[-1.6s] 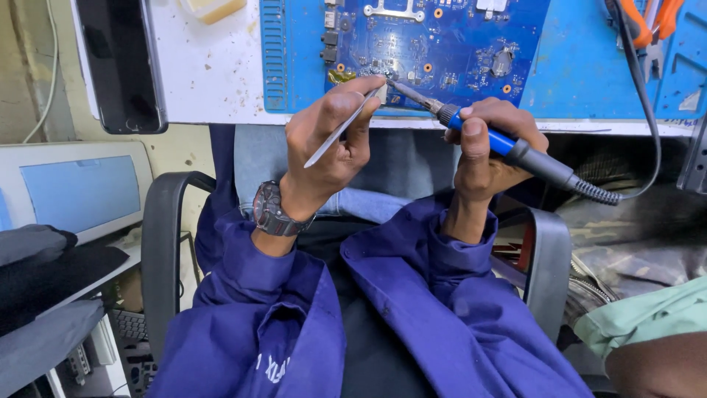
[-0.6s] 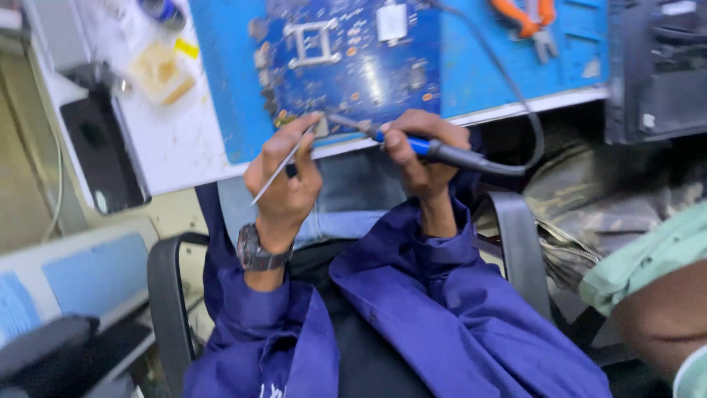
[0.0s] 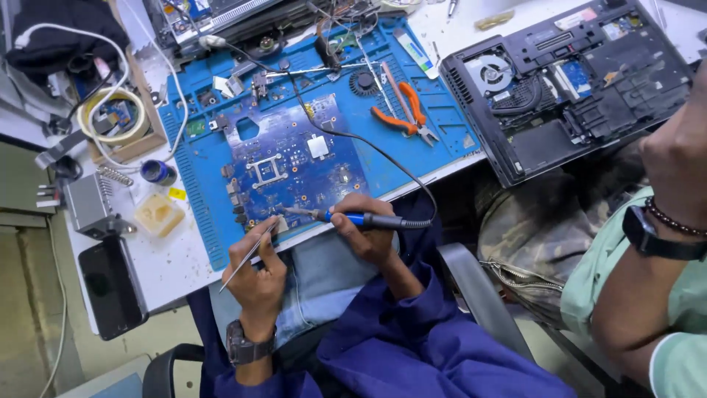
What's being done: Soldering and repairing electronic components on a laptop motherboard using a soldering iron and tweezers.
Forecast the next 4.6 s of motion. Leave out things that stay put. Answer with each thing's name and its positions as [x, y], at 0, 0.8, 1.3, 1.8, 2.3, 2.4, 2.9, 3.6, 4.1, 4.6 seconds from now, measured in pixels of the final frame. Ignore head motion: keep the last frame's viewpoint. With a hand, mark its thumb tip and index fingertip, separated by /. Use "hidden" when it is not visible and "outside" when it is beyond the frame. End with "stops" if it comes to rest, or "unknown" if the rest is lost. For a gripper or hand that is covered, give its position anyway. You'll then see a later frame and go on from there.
metal tweezers: [249, 254] [245, 254] [243, 303] [221, 274] [238, 259] [237, 259] [240, 261] [241, 263] [241, 263] [250, 259]
left hand: [267, 232]/[262, 237] [263, 231]/[259, 236] [263, 296]/[247, 279] [239, 257]/[241, 246] [250, 244]/[252, 237] [251, 243]/[253, 236] [253, 244]/[255, 236] [251, 246]/[255, 240] [253, 243]/[255, 238] [261, 240]/[264, 236]

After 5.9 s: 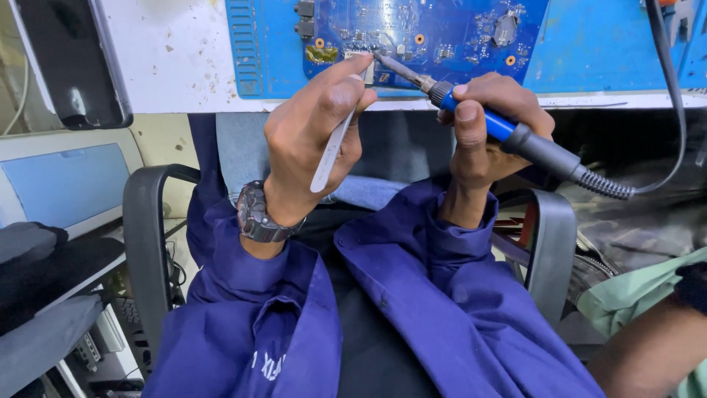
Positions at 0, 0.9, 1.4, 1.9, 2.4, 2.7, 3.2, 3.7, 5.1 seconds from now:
blue soldering iron: [495, 125] [512, 126] [511, 120] [509, 115] [510, 116] [507, 115] [504, 117] [495, 133] [493, 135]
metal tweezers: [344, 124] [340, 125] [347, 107] [322, 108] [324, 97] [329, 92] [328, 92] [331, 100] [323, 84]
left hand: [360, 97]/[340, 90] [367, 99]/[361, 86] [365, 84]/[357, 68] [361, 76]/[345, 71] [356, 68]/[349, 54] [357, 70]/[351, 55] [361, 69]/[352, 58] [368, 72]/[354, 70] [356, 65]/[355, 52]
right hand: [468, 105]/[460, 96] [485, 108]/[470, 95] [480, 94]/[469, 93] [481, 92]/[465, 88] [484, 90]/[471, 84] [480, 91]/[468, 84] [478, 91]/[465, 85] [470, 105]/[458, 103] [465, 103]/[459, 111]

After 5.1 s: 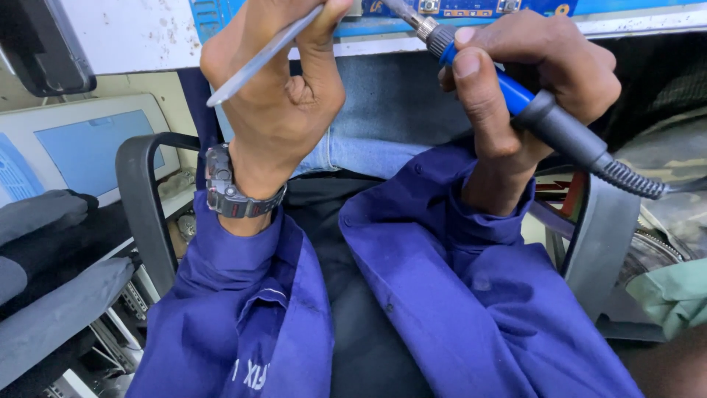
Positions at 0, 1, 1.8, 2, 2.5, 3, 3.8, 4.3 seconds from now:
blue soldering iron: [511, 94] [534, 93] [523, 85] [524, 88] [520, 89] [519, 87] [521, 88] [531, 105]
metal tweezers: [287, 34] [285, 44] [280, 46] [280, 45] [275, 39] [276, 44] [275, 31] [324, 42]
left hand: [332, 5]/outside [336, 9]/[294, 1] [337, 1]/outside outside [331, 12]/outside outside outside [349, 23]/[337, 3]
right hand: [471, 48]/[468, 60] [493, 43]/[510, 40] [481, 48]/[495, 44] [481, 51]/[490, 48] [477, 49]/[488, 47] [474, 46]/[488, 42] [467, 40]/[490, 42] [492, 60]/[509, 62]

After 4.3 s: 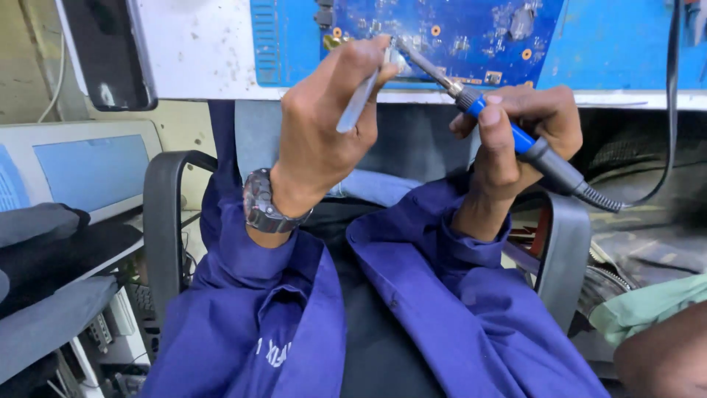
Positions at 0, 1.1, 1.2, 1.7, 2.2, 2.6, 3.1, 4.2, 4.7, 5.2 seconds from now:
blue soldering iron: [517, 139] [424, 177] [409, 187] [396, 193] [388, 179] [494, 166] [576, 68] [564, 65] stops
metal tweezers: [368, 84] [280, 151] [279, 150] [285, 149] [286, 147] [276, 139] [273, 109] [276, 95] stops
left hand: [386, 73]/[384, 58] [310, 129]/[292, 112] [305, 125]/[291, 109] [322, 122]/[297, 104] [322, 122]/[299, 102] [304, 116]/[297, 98] [301, 107]/[297, 87] [309, 93]/[302, 68] [315, 94]/[307, 70] [312, 95]/[301, 73]
right hand: [491, 106]/[500, 110] [399, 144]/[429, 148] [388, 150]/[414, 155] [370, 158]/[402, 149] [362, 148]/[398, 140] [470, 128]/[501, 131] [565, 60]/[553, 53] [545, 63]/[543, 50] [547, 52]/[548, 48] [540, 57]/[541, 48]

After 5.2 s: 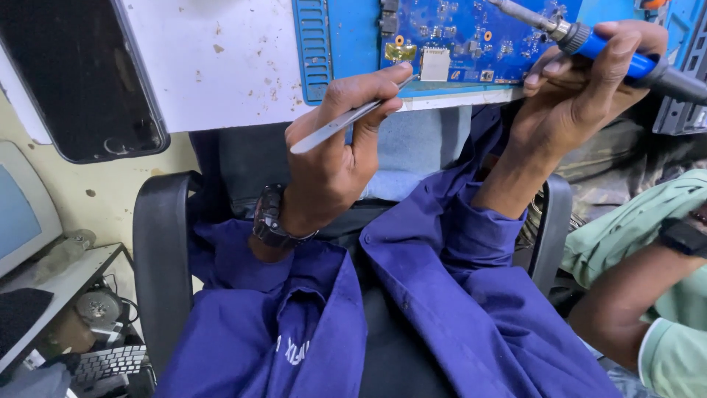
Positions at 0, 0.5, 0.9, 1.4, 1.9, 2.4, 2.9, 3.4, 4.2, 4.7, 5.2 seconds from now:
blue soldering iron: [636, 64] [638, 62] [634, 61] [633, 61] [636, 58] [627, 98] [620, 129] [600, 132] [610, 138] [644, 60] [636, 61]
metal tweezers: [355, 114] [308, 155] [302, 156] [296, 148] [288, 138] [372, 155] [397, 120] [409, 124] [401, 132] [358, 135] outside
left hand: [396, 106]/[395, 84] [351, 128]/[348, 116] [334, 125]/[341, 112] [331, 112]/[336, 105] [332, 118]/[328, 102] [413, 134]/[424, 110] [439, 104]/[442, 93] [444, 106]/[444, 95] [436, 115]/[443, 100] [398, 127]/[407, 95] outside
right hand: [621, 57]/[601, 46] [622, 54]/[600, 43] [620, 49]/[601, 44] [617, 52]/[595, 39] [622, 46]/[595, 37] [601, 93]/[603, 74] [603, 117]/[583, 108] [582, 119]/[569, 108] [584, 126]/[582, 108] [632, 32]/[622, 32] [624, 30]/[621, 35]

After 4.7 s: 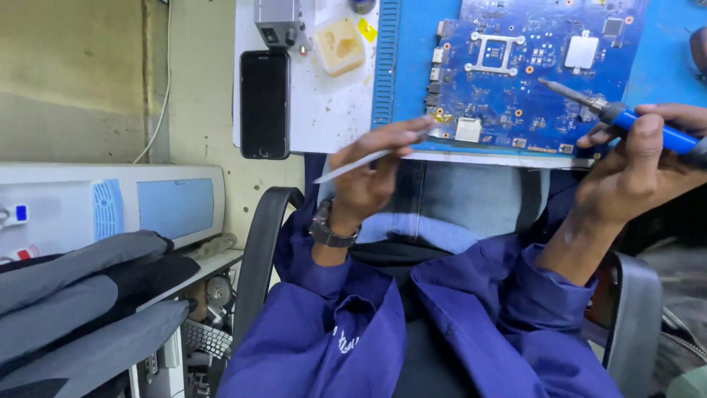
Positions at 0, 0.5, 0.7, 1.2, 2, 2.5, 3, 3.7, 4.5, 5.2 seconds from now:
blue soldering iron: [672, 138] [667, 139] [662, 141] [660, 138] [663, 139] [664, 137] [693, 158] [634, 197] [603, 192] [601, 192]
metal tweezers: [376, 155] outside outside outside outside outside [372, 149] [463, 217] [476, 210] [458, 210]
left hand: [401, 153]/[413, 136] outside outside outside outside outside [412, 123]/[413, 120] [477, 195]/[478, 200] [473, 196]/[489, 192] [465, 195]/[474, 193]
right hand: [645, 113]/[649, 115] [642, 112]/[650, 118] [637, 117]/[640, 119] [634, 112]/[636, 116] [636, 114]/[634, 116] [637, 112]/[638, 116] [665, 132]/[660, 136] [609, 180]/[601, 176] [578, 176]/[575, 173] [577, 176]/[572, 172]

